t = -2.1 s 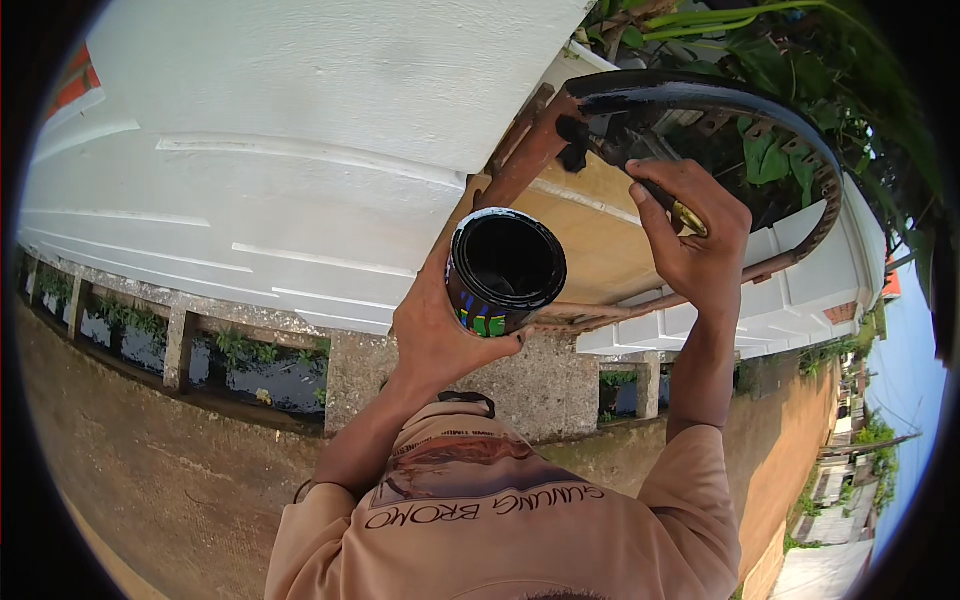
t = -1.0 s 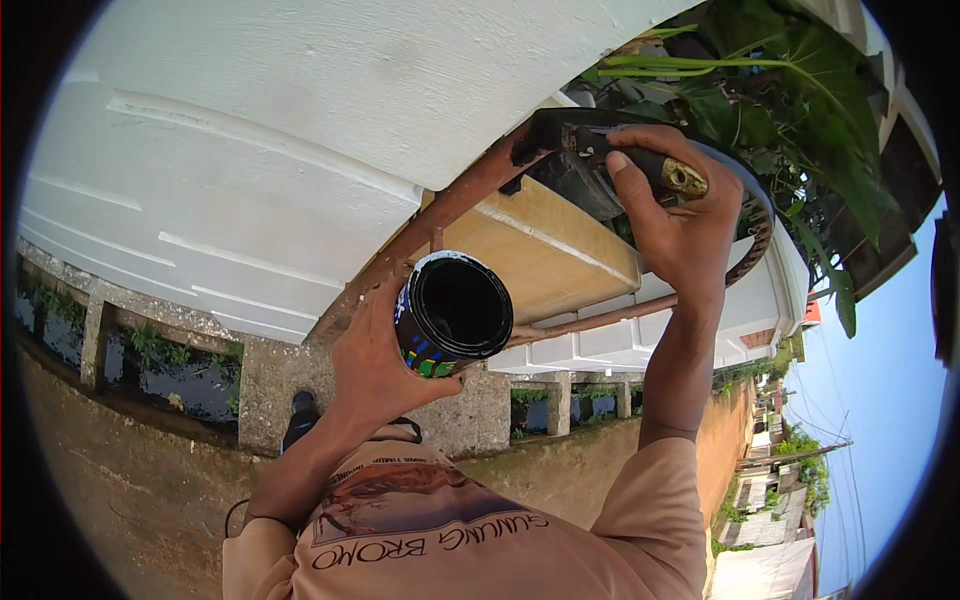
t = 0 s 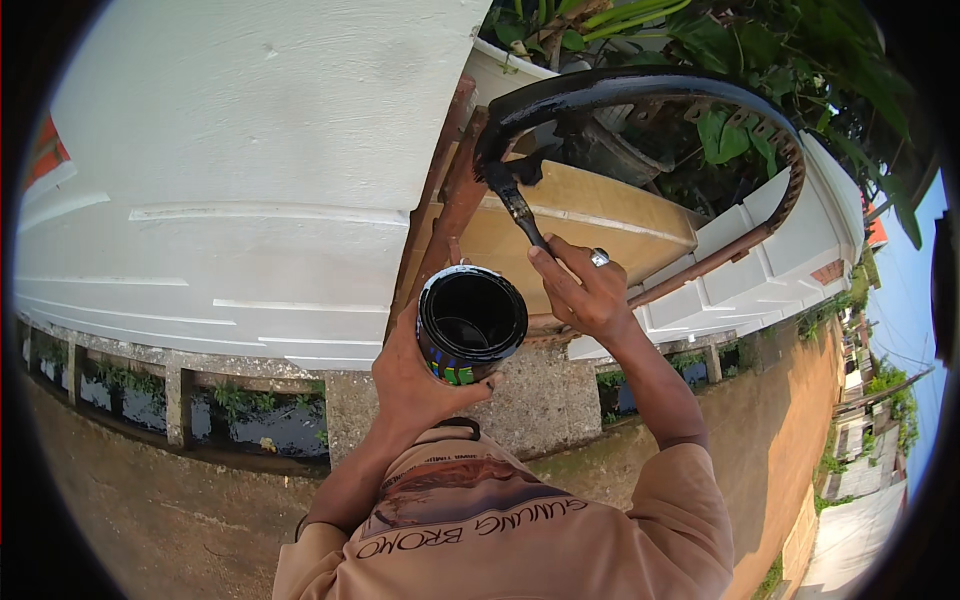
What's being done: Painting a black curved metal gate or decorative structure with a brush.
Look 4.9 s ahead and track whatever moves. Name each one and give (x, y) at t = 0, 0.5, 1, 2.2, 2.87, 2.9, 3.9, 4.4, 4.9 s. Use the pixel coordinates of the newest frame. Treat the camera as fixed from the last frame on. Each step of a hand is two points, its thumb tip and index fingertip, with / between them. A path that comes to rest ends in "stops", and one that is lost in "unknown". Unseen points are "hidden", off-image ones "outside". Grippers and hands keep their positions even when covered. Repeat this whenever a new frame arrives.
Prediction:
black paint can with green and blue label: (471, 324) (427, 324) (428, 313) (415, 319) (419, 315) (420, 314) (524, 219) (527, 206) (531, 211)
paintbrush with dark gold-tipped handle: (528, 223) (523, 206) (558, 226) (530, 220) (662, 196) (672, 195) (632, 175) (654, 185) (709, 165)
left hand: (492, 379)/(428, 295) (473, 381)/(407, 303) (473, 371)/(417, 295) (460, 373)/(402, 299) (463, 371)/(407, 297) (464, 370)/(409, 296) (562, 262)/(497, 202) (563, 247)/(501, 182) (558, 250)/(505, 180)
right hand: (558, 261)/(538, 241) (533, 246)/(540, 225) (545, 238)/(550, 219) (524, 240)/(535, 222) (668, 209)/(674, 193) (675, 206)/(681, 190) (627, 210)/(641, 195) (646, 197)/(663, 184) (715, 175)/(720, 160)

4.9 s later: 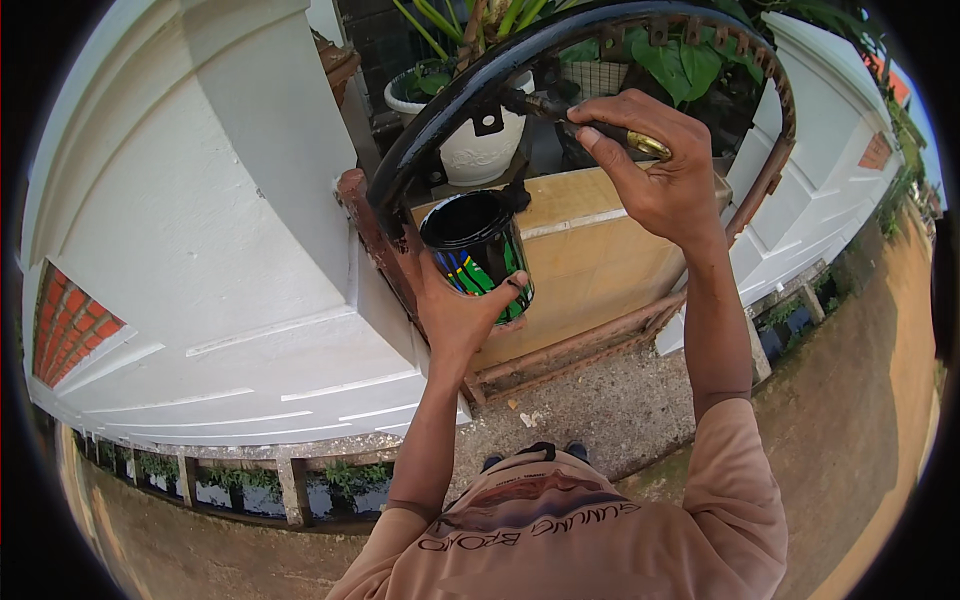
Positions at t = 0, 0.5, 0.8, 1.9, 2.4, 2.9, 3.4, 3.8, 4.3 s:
black paint can with green and blue label: (477, 252) (487, 251) (493, 253) (494, 257) (498, 252) (544, 223) (559, 207) (583, 204) (604, 190)
paintbrush with dark gold-tipped handle: (583, 123) (635, 97) (596, 91) (583, 143) (609, 137) (675, 91) (690, 84) (740, 90) (740, 83)
left hand: (518, 278)/(443, 233) (534, 275)/(464, 236) (536, 278)/(470, 240) (535, 281)/(472, 245) (536, 283)/(474, 244) (581, 255)/(517, 214) (603, 226)/(532, 196) (624, 225)/(559, 191) (641, 219)/(579, 180)
right hand: (601, 129)/(593, 109) (625, 100)/(616, 80) (605, 88)/(596, 67) (589, 143)/(598, 131) (629, 151)/(633, 136) (694, 104)/(690, 93) (693, 85)/(696, 76) (740, 103)/(745, 92) (738, 101)/(748, 84)

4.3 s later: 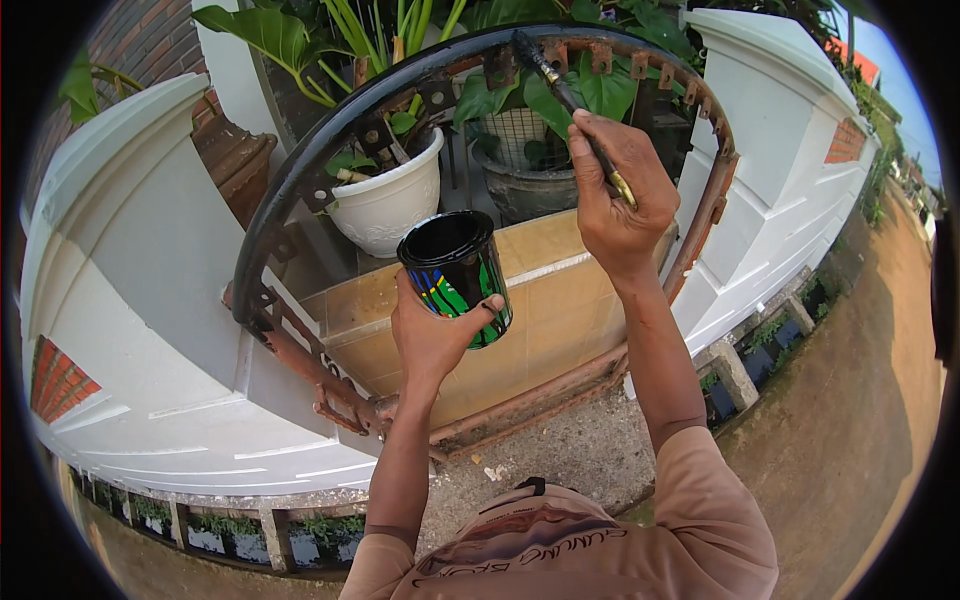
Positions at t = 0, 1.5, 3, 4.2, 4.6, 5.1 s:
black paint can with green and blue label: (456, 273) (460, 279) (453, 283) (364, 354) (349, 366) (342, 377)
paintbrush with dark gold-tipped handle: (574, 114) (542, 123) (557, 89) (359, 275) (339, 260) (367, 236)
left hand: (497, 300)/(434, 264) (502, 295)/(436, 273) (495, 306)/(426, 273) (404, 367)/(341, 347) (386, 377)/(327, 359) (377, 387)/(319, 371)
right hand: (580, 138)/(583, 112) (570, 182)/(539, 151) (541, 88)/(525, 64) (382, 291)/(361, 280) (367, 269)/(348, 255) (395, 253)/(379, 239)

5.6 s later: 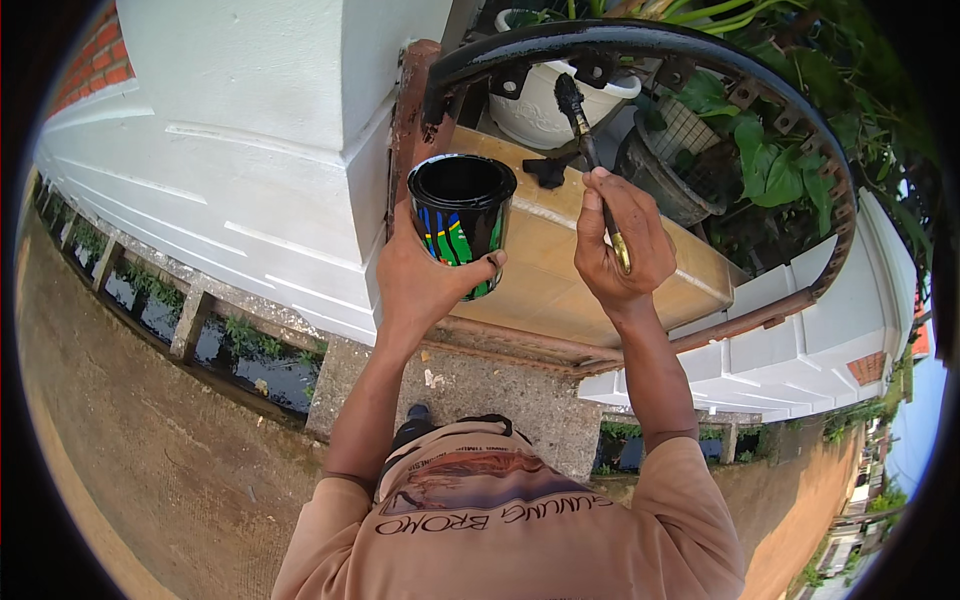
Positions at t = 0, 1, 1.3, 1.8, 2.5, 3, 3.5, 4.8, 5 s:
black paint can with green and blue label: (461, 220) (450, 237) (442, 261) (390, 288) (366, 311) (365, 309) (367, 308) (450, 289) (528, 284)
paintbrush with dark gold-tipped handle: (590, 157) (585, 143) (551, 138) (559, 171) (492, 169) (487, 147) (473, 144) (673, 214) (820, 245)
left hand: (497, 255)/(430, 202) (495, 277)/(428, 216) (490, 311)/(425, 233) (442, 334)/(372, 268) (417, 347)/(344, 289) (414, 347)/(342, 293) (412, 345)/(345, 294) (484, 337)/(428, 265) (550, 331)/(512, 257)
right hand: (586, 182)/(594, 165) (577, 156)/(586, 138) (563, 164)/(568, 148) (576, 191)/(571, 172) (514, 184)/(501, 169) (521, 164)/(510, 148) (520, 169)/(507, 156) (691, 231)/(686, 216) (819, 267)/(824, 253)

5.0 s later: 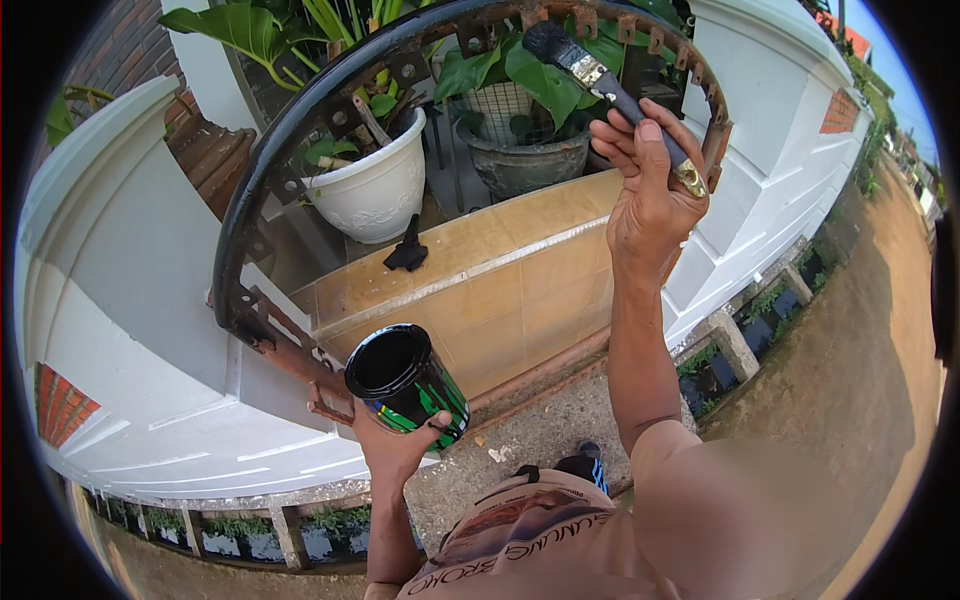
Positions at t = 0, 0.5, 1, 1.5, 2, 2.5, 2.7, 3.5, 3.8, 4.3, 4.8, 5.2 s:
black paint can with green and blue label: (406, 385) (510, 289) (545, 251) (544, 235) (541, 214) (549, 199) (548, 197) (596, 227) (601, 224) (598, 155) (580, 132) (583, 129)
paintbrush with dark gold-tipped handle: (617, 102) (565, 85) (569, 74) (623, 49) (630, 40) (612, 73) (648, 90) (632, 212) (622, 211) (690, 51) (653, 26) (675, 24)
left hand: (446, 410)/(387, 371) (560, 316)/(483, 274) (594, 270)/(511, 247) (589, 260)/(507, 226) (586, 238)/(500, 206) (591, 224)/(504, 190) (598, 223)/(510, 186) (626, 277)/(557, 205) (630, 268)/(566, 199) (631, 182)/(562, 144) (618, 150)/(543, 119) (620, 149)/(545, 118)
right hand: (637, 124)/(634, 102) (601, 132)/(585, 96) (602, 132)/(580, 100) (636, 62)/(623, 42) (632, 63)/(626, 41) (624, 104)/(620, 82) (661, 101)/(655, 78) (649, 210)/(639, 207) (641, 209)/(633, 204) (712, 56)/(703, 38) (681, 28)/(673, 7) (688, 31)/(680, 12)

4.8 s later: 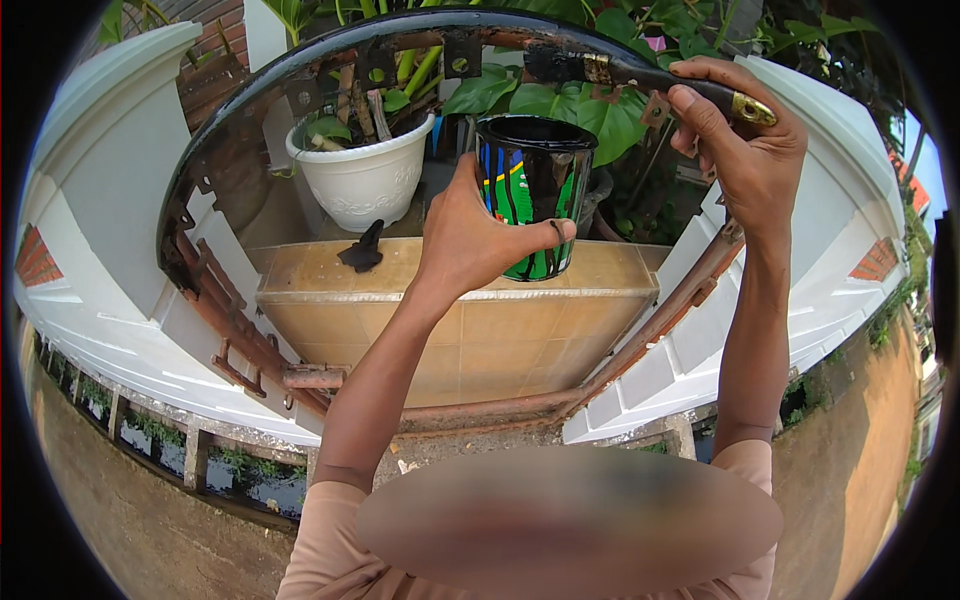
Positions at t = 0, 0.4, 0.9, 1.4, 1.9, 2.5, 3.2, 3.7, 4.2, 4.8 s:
black paint can with green and blue label: (534, 193) (539, 190) (531, 183) (525, 179) (522, 180) (521, 181) (478, 189) (476, 183) (506, 180) (504, 187)
paintbrush with dark gold-tipped handle: (651, 81) (681, 84) (685, 83) (686, 74) (680, 60) (653, 31) (633, 60) (589, 70) (490, 42) outside
left hand: (567, 229)/(505, 166) (570, 228)/(506, 166) (566, 215)/(503, 152) (552, 210)/(502, 147) (551, 212)/(495, 150) (555, 212)/(491, 155) (513, 220)/(451, 158) (509, 217)/(443, 147) (525, 235)/(456, 171) (519, 240)/(461, 182)
right hand: (689, 92)/(689, 61) (696, 97)/(694, 69) (701, 96)/(696, 70) (699, 88)/(694, 61) (697, 80)/(691, 47) (689, 37)/(680, 21) (649, 68)/(641, 38) (618, 72)/(616, 45) (483, 42)/(494, 16) outside

